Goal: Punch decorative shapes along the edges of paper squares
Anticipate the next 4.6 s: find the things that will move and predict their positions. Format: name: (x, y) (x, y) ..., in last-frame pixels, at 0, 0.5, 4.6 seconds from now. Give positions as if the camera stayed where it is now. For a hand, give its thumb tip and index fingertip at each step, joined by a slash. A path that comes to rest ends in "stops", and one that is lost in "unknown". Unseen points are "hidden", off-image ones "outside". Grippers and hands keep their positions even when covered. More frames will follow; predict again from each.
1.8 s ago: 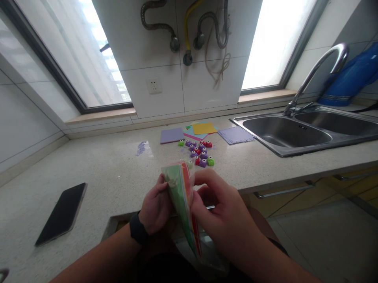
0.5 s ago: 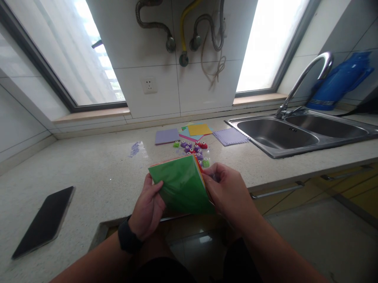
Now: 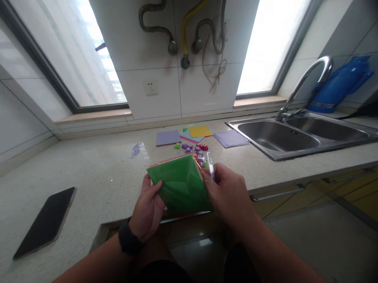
plastic pack of colored paper squares: (180, 185) (179, 184) (174, 207)
orange paper square: hidden (200, 164) (203, 132)
right hand: (205, 173)/(213, 187) (202, 169)/(207, 180) (176, 191)/(178, 181)

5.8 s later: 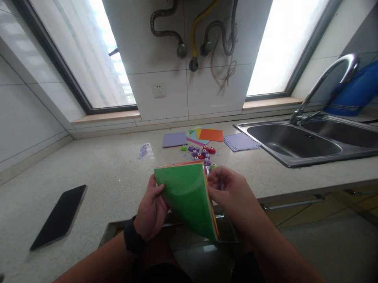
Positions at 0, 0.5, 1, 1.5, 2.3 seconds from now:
plastic pack of colored paper squares: (188, 197) (187, 190) (186, 189) stops
right hand: (204, 188)/(208, 183) (206, 177)/(212, 187) (208, 175)/(210, 186) (209, 173)/(210, 180) (214, 169)/(214, 175)

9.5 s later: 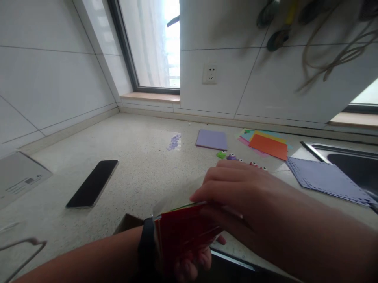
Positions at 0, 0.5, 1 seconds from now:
plastic pack of colored paper squares: (186, 234) outside outside
right hand: (204, 211)/(207, 229) outside unknown

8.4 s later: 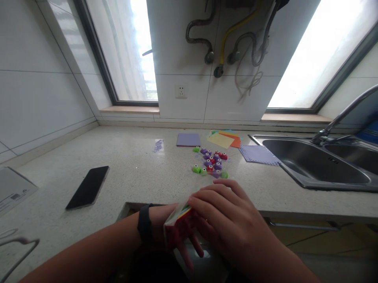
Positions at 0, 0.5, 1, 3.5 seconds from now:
plastic pack of colored paper squares: (181, 225) (198, 271) (214, 233) hidden
right hand: (195, 219)/(187, 207) outside/(198, 245) (236, 220)/(220, 204) (225, 140)/(236, 136)

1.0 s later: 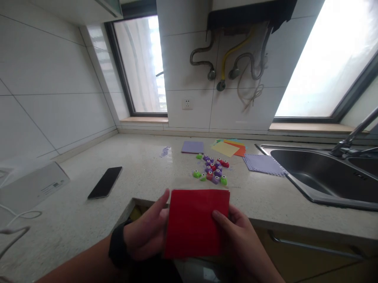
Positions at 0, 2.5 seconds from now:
right hand: (216, 214)/(207, 203) (230, 148)/(241, 146)

